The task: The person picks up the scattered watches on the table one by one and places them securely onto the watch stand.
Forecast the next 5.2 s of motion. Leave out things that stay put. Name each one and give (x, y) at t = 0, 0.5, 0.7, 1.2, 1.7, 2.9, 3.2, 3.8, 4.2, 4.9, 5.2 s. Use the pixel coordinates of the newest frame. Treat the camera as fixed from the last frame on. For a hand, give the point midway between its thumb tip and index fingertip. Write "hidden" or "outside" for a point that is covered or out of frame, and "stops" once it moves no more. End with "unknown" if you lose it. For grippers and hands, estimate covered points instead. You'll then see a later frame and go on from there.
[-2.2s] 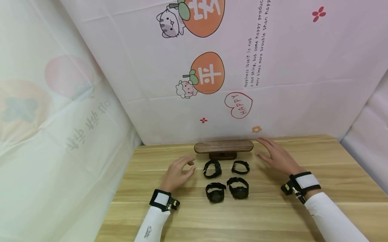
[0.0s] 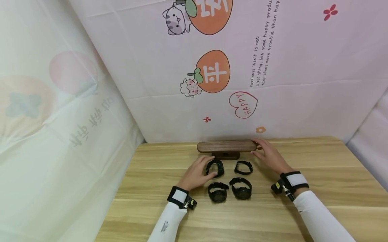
black digital watch: (215, 169) (215, 169) (215, 169) (215, 169) (217, 168) (217, 167) (216, 167) (211, 166) (209, 165) (207, 164) (207, 163)

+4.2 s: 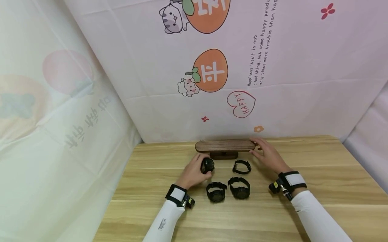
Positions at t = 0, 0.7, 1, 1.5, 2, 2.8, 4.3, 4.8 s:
black digital watch: (207, 165) (205, 164) (205, 163) (202, 163) (198, 160) (191, 156) (190, 150) (191, 149)
left hand: (214, 165) (211, 163) (210, 163) (207, 162) (202, 159) (196, 155) (195, 149) (196, 148)

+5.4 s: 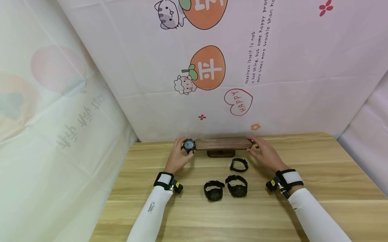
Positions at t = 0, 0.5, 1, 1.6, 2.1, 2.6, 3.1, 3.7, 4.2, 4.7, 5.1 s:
black digital watch: (189, 145) (191, 145) (195, 144) (198, 144) (199, 145) (202, 145) (204, 145) (207, 144) (208, 145) (211, 145) (212, 144)
left hand: (194, 145) (196, 144) (200, 143) (203, 144) (205, 144) (207, 145) (208, 144) (211, 145) (212, 145) (214, 145) (216, 144)

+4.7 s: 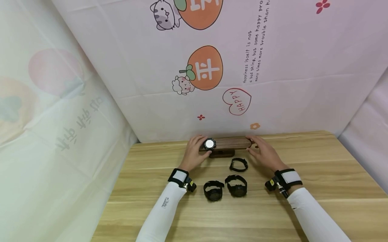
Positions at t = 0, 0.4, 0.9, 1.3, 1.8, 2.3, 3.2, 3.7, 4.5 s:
left hand: (213, 144) (215, 144) (217, 144) (219, 144) (220, 144) (220, 144) (218, 144) (216, 145) (210, 152)

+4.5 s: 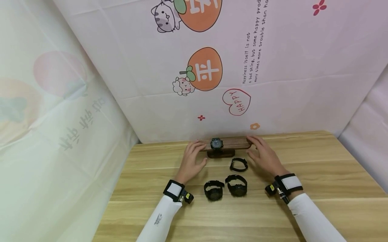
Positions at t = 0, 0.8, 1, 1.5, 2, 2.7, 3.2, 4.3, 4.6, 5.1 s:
black round-faced watch: (213, 191) (213, 191) (213, 191) (213, 191) (213, 191) (214, 190) (214, 190) (217, 184) stops
left hand: (210, 152) (213, 163) (214, 167) (218, 179) (218, 186) (216, 193) (216, 193) (218, 183) (220, 181) (222, 182)
right hand: (251, 144) (251, 150) (248, 153) (242, 164) (236, 171) (228, 182) (226, 184) (226, 181) (227, 180) (228, 177)

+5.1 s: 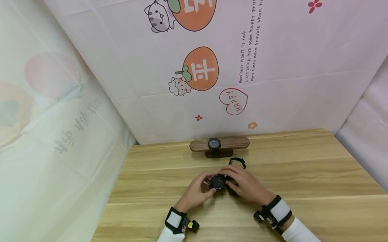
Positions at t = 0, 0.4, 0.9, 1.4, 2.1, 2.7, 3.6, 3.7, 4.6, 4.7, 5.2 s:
right hand: (226, 177) (226, 175) (223, 178) (224, 176) (225, 176) (224, 175) (237, 160) (238, 158) (248, 144) stops

